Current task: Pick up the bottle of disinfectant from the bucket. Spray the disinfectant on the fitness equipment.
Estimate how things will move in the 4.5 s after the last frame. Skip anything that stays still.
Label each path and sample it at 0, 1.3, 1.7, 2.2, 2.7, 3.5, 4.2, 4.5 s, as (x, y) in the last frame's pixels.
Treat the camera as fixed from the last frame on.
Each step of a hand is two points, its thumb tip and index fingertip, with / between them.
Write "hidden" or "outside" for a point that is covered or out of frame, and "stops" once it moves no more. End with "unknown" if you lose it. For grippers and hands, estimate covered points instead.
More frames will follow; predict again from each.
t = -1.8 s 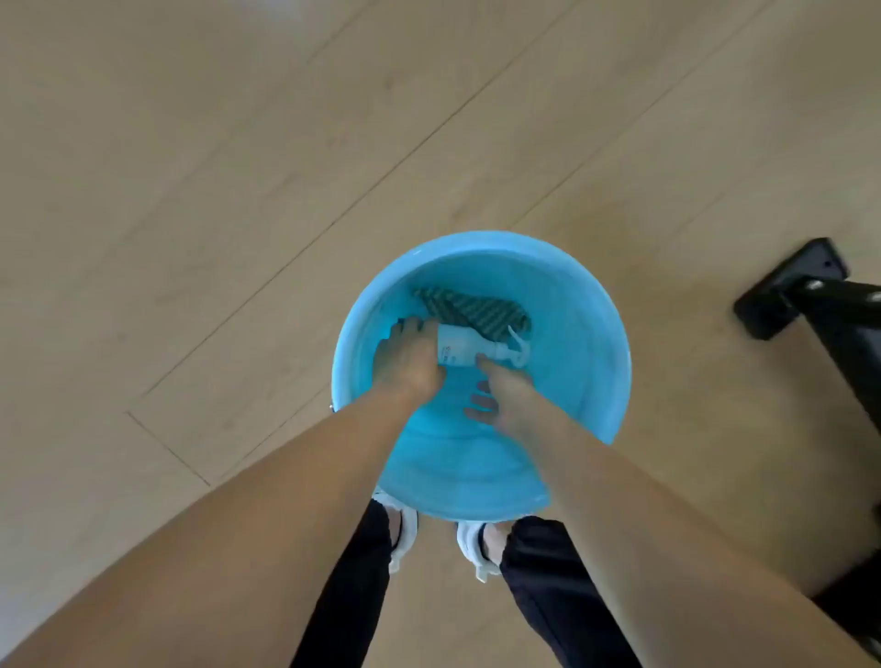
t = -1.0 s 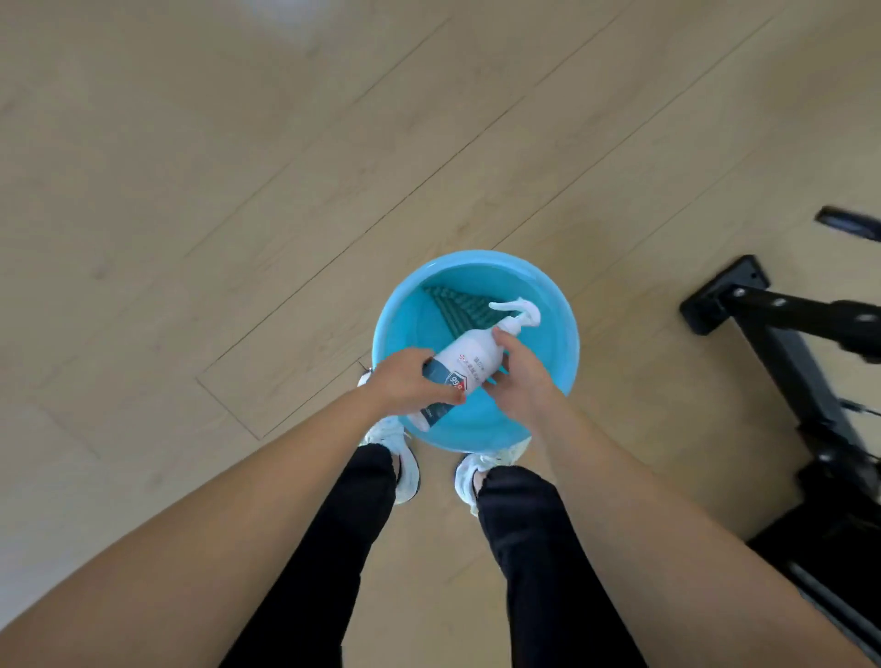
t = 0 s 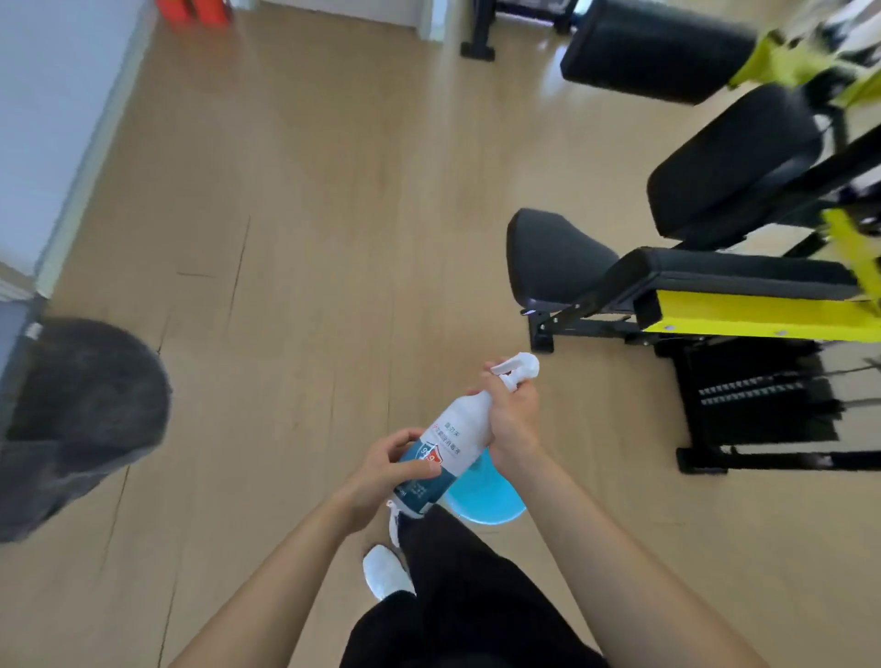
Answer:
white and teal disinfectant spray bottle: (457, 435) (527, 177) (595, 153) (624, 124) (621, 147) (616, 97) (598, 105) (582, 114)
left hand: (441, 470)/(437, 448) (491, 172)/(499, 187) (571, 139)/(573, 155) (582, 131)/(596, 142) (600, 129)/(596, 157) (603, 103)/(596, 119) (584, 131)/(587, 140) (564, 133)/(572, 142)
right hand: (485, 378)/(488, 370) (590, 156)/(584, 167) (662, 147)/(645, 155) (703, 104)/(687, 109) (696, 147)/(673, 159) (668, 57)/(652, 70) (614, 44)/(615, 56) (597, 56)/(598, 68)

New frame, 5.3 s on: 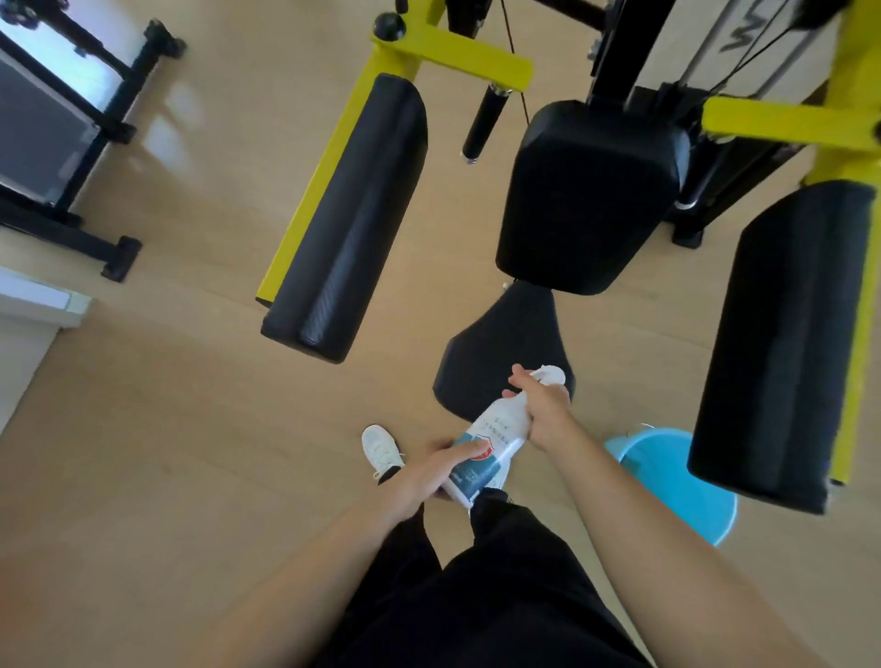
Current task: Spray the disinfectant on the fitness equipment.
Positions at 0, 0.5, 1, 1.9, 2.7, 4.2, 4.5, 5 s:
white and teal disinfectant spray bottle: (498, 431) (509, 428) (470, 466) (520, 466) (556, 501) (576, 438) (591, 458) (629, 375)
left hand: (489, 443)/(480, 449) (497, 436)/(482, 442) (459, 476)/(442, 482) (491, 466)/(490, 472) (631, 458)/(618, 484) (690, 431)/(636, 428) (687, 435)/(679, 431) (715, 324)/(704, 322)
right hand: (508, 365)/(513, 377) (530, 378)/(540, 386) (494, 410)/(498, 425) (529, 432)/(542, 431) (511, 501)/(577, 464) (527, 428)/(585, 427) (553, 451)/(587, 447) (600, 370)/(635, 372)

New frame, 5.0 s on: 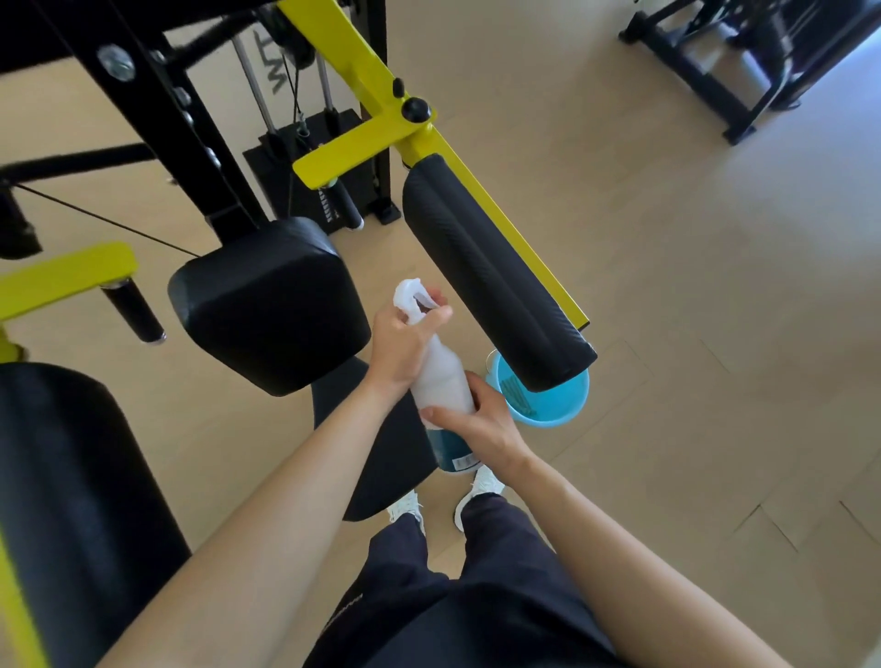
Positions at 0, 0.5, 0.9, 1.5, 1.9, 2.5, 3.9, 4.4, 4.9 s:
white and teal disinfectant spray bottle: (442, 388) (440, 376) (450, 382) (464, 408) (480, 451) (473, 456) (378, 440) (398, 430) (418, 365)
left hand: (449, 310)/(443, 312) (458, 283)/(446, 299) (465, 288)/(450, 316) (479, 313)/(468, 337) (514, 373)/(498, 388) (507, 384)/(498, 396) (335, 361)/(333, 377) (386, 391)/(336, 361) (443, 405)/(417, 374)
right hand: (423, 405)/(443, 380) (422, 388)/(438, 366) (430, 391)/(444, 374) (430, 427)/(458, 392) (447, 474)/(469, 432) (441, 484)/(463, 441) (375, 484)/(361, 430) (394, 480)/(367, 418) (383, 314)/(386, 281)

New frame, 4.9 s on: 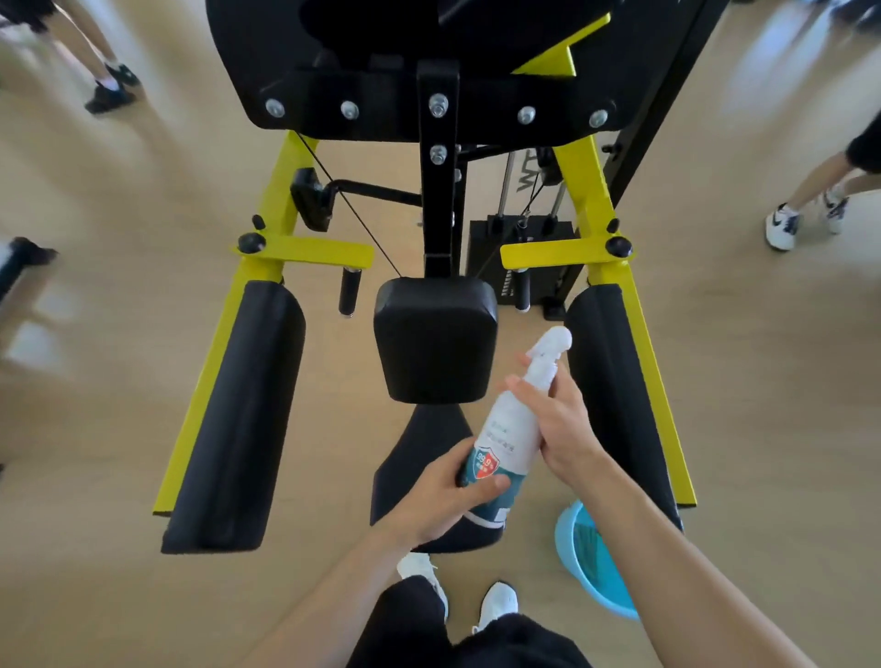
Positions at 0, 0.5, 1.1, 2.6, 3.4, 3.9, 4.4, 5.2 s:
white and teal disinfectant spray bottle: (508, 434) (526, 390) (535, 381) (332, 395) (343, 393) (341, 396) (345, 455) (451, 572)
left hand: (509, 479)/(502, 442) (453, 312)/(447, 280) (454, 309)/(442, 279) (258, 383)/(245, 340) (257, 377)/(243, 338) (256, 379)/(242, 341) (249, 378)/(246, 356) (347, 546)/(351, 525)
right hand: (504, 378)/(520, 356) (519, 341)/(526, 340) (511, 343)/(528, 326) (307, 353)/(331, 331) (313, 356)/(331, 330) (312, 357)/(327, 335) (302, 427)/(311, 406) (401, 532)/(402, 495)

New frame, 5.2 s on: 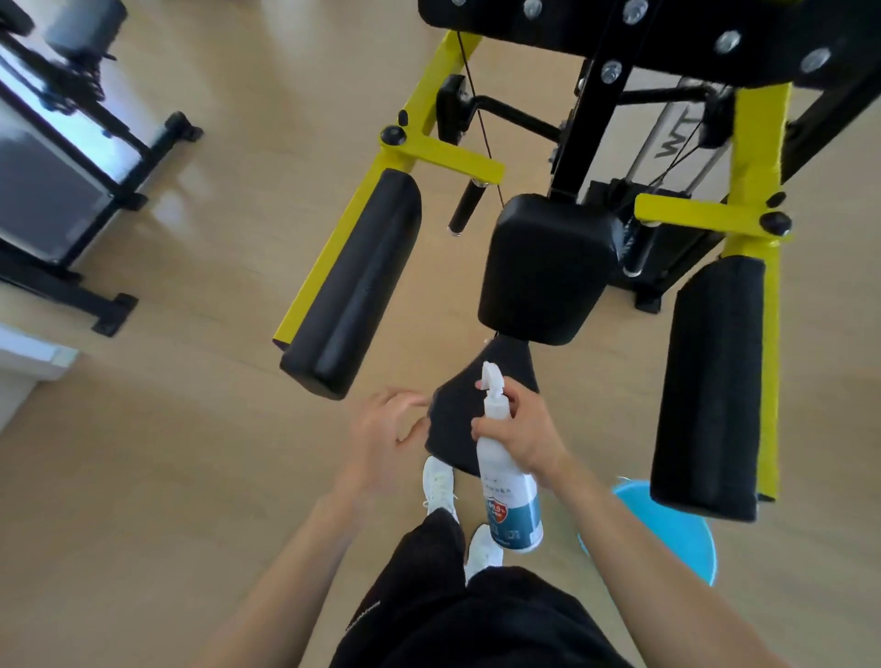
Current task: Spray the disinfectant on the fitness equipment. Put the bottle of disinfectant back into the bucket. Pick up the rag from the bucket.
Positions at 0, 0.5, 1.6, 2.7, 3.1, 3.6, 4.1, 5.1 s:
white and teal disinfectant spray bottle: (505, 471) (538, 555) outside (654, 634) stops
green striped rag: hidden (610, 536) (610, 536) (612, 535) (622, 562) (734, 646) outside (611, 562)
left hand: (419, 418)/(427, 403) (526, 564)/(530, 536) outside/(672, 655) (592, 547)/(591, 547) (615, 564)/(622, 551) (726, 635)/(728, 632) outside (619, 555)/(591, 533)
right hand: (468, 424)/(478, 393) (521, 501)/(540, 473) outside (656, 644)/(664, 646) (674, 653)/(691, 663) (737, 655)/(731, 649) outside (649, 541)/(669, 554)

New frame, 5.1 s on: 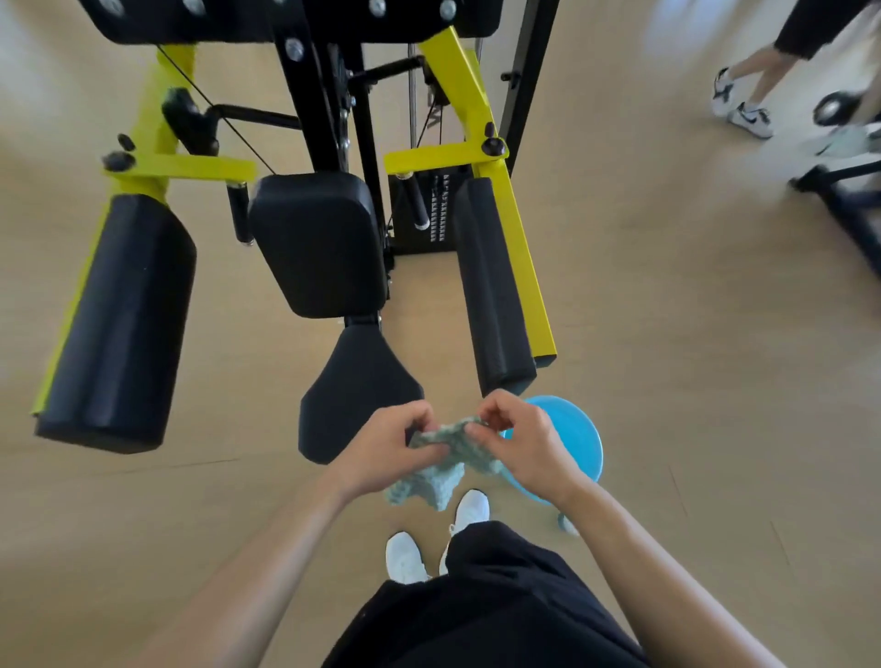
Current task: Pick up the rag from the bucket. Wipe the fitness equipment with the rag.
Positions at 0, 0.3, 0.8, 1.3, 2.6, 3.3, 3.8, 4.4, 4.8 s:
green striped rag: (442, 460) (447, 426) (422, 398) (497, 349) (505, 350) (483, 235) (486, 256) (494, 294) (505, 357)
left hand: (449, 452)/(422, 446) (435, 423)/(433, 401) (411, 360)/(406, 348) (497, 325)/(483, 299) (528, 328)/(490, 295) (509, 217)/(490, 172) (516, 228)/(486, 188) (530, 264)/(467, 243) (534, 333)/(479, 298)
right hand: (468, 429)/(483, 429) (457, 411)/(455, 407) (432, 398)/(438, 390) (517, 367)/(518, 357) (539, 320)/(525, 308) (527, 310)/(518, 300) (528, 311)/(520, 303) (535, 309)/(519, 310) (547, 323)/(527, 318)

